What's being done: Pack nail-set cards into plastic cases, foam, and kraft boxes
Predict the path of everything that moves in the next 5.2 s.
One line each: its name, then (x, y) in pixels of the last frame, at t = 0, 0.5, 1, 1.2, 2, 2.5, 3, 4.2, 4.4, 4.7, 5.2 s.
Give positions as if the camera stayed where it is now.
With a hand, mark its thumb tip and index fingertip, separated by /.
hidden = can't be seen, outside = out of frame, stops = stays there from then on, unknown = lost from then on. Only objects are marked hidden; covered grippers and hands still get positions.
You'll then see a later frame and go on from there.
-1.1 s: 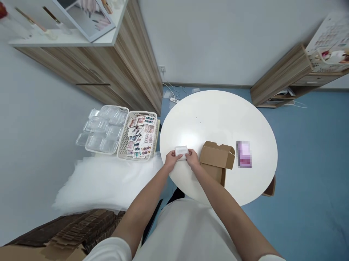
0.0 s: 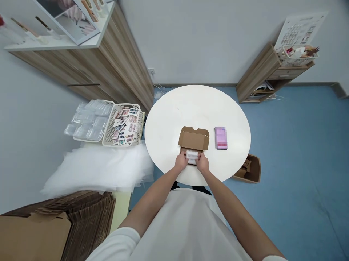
brown kraft mailer box: (193, 149) (193, 149) (193, 149) (193, 149) (192, 159) (193, 160) (192, 159) (190, 146) (189, 145) (190, 145) (191, 148)
left hand: (188, 160)/(187, 155) (188, 163)/(189, 154) (180, 149)/(179, 146) (180, 144)/(177, 140) (181, 155)/(182, 152) unknown
right hand: (198, 161)/(198, 157) (197, 162)/(194, 158) (206, 152)/(207, 148) (208, 146)/(210, 144) (207, 158)/(207, 157) (204, 160)/(202, 161) (204, 156)/(204, 159) (199, 147)/(199, 145) (202, 152)/(201, 144) (207, 138)/(205, 138) (202, 144)/(202, 143)

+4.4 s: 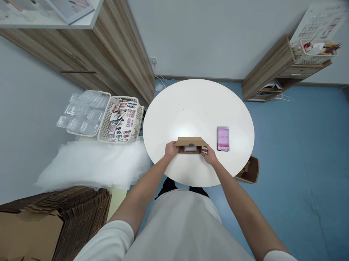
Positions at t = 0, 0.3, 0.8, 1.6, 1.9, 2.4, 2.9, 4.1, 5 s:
brown kraft mailer box: (190, 145) (190, 145) (192, 148) (197, 153) (200, 153) (203, 157) (204, 157) (200, 155) (203, 145)
left hand: (178, 146)/(180, 146) (175, 138)/(177, 140) (180, 142)/(182, 145) (186, 158)/(181, 140) (187, 156)/(177, 138) (188, 160)/(183, 140) (190, 159)/(184, 140) (184, 158)/(188, 149) (188, 150)/(184, 143)
right hand: (203, 152)/(202, 144) (209, 138)/(206, 138) (203, 145)/(203, 143) (216, 162)/(212, 148) (223, 162)/(225, 146) (226, 165)/(227, 148) (225, 165)/(229, 150) (216, 166)/(211, 156) (220, 172)/(224, 152)

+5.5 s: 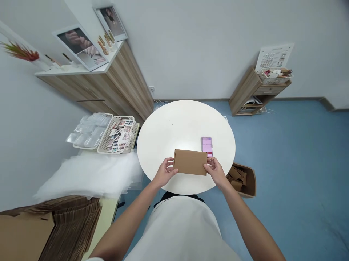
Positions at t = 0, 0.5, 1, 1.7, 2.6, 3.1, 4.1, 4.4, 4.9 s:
brown kraft mailer box: (190, 162) (202, 172) (261, 187) (298, 193) hidden hidden hidden hidden hidden
left hand: (179, 169)/(175, 160) (190, 171)/(190, 163) (248, 183)/(248, 171) (285, 194)/(284, 184) (162, 176)/(162, 171) (128, 177)/(129, 173) (117, 148)/(119, 149) (118, 148)/(120, 149) (112, 147)/(115, 148)
right hand: (207, 165)/(208, 161) (215, 184)/(218, 177) (272, 205)/(275, 200) (301, 215)/(301, 209) (180, 169)/(180, 164) (141, 167)/(141, 165) (124, 144)/(121, 143) (126, 144)/(124, 142) (122, 142)/(121, 142)

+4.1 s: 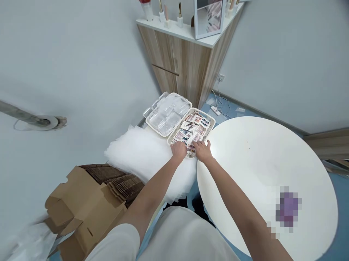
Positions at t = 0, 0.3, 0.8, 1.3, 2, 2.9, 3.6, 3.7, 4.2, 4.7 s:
card of dark red press-on nails: (189, 149) (190, 149) (188, 147) (200, 145) (234, 181) (226, 179) hidden hidden hidden hidden
left hand: (185, 147)/(185, 148) (186, 147)/(186, 149) (184, 145)/(185, 147) (193, 145)/(194, 145) (227, 184)/(231, 175) (223, 184)/(221, 173) (185, 144)/(185, 139) (175, 135)/(173, 130) (159, 106)/(158, 104) (163, 111)/(160, 110)
right hand: (198, 150)/(192, 144) (197, 150)/(194, 143) (195, 146)/(193, 143) (206, 152)/(205, 143) (238, 193)/(239, 181) (229, 188)/(231, 179) (198, 147)/(195, 142) (188, 139)/(186, 134) (169, 115)/(165, 104) (169, 122)/(166, 110)

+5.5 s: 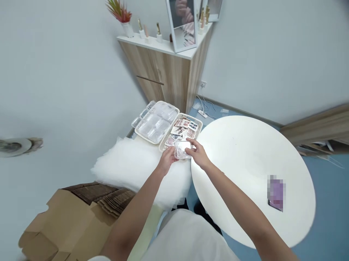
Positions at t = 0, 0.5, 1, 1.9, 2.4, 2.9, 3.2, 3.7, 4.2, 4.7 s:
clear hinged plastic case: (183, 150) (248, 208) (274, 234) (265, 231) (265, 225) (265, 215) (269, 225) (273, 228) (273, 223) (270, 219)
left hand: (175, 147)/(178, 149) (245, 207)/(241, 203) (271, 236)/(263, 226) (267, 251)/(264, 218) (268, 226)/(266, 218) (267, 231)/(261, 206) (265, 240)/(263, 205) (272, 243)/(271, 214) (275, 241)/(270, 210) (274, 235)/(266, 207)
right hand: (186, 149)/(186, 139) (253, 206)/(250, 198) (270, 245)/(268, 227) (263, 244)/(260, 218) (273, 230)/(260, 213) (262, 221)/(264, 208) (273, 241)/(267, 217) (276, 244)/(267, 219) (279, 241)/(267, 218) (278, 236)/(266, 212)

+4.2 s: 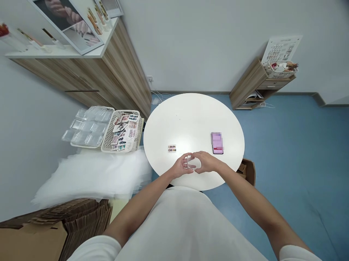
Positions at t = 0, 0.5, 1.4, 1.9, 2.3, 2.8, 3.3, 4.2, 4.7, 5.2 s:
card of dark red press-on nails: (172, 149) (172, 149) (172, 149) (172, 149) (172, 149) (172, 149) (171, 149) (174, 151) (186, 162) (187, 159)
clear hinged plastic case: (194, 162) (193, 161) (192, 158) (189, 157) (188, 154) stops
left hand: (193, 172)/(193, 154) (193, 169)/(192, 154) (185, 165)/(186, 162) (184, 161)/(185, 157) (184, 161)/(182, 155) (168, 153)/(166, 149) (166, 152)/(166, 148) (170, 151)/(170, 150) (182, 162)/(184, 161) (184, 161)/(184, 161)
right hand: (197, 171)/(189, 160) (198, 169)/(190, 157) (202, 156)/(203, 151) (194, 161)/(193, 157) (191, 160)/(191, 157) (179, 156)/(178, 148) (174, 154)/(177, 147) (177, 157)/(179, 149) (189, 168)/(189, 161) (190, 163)/(191, 157)

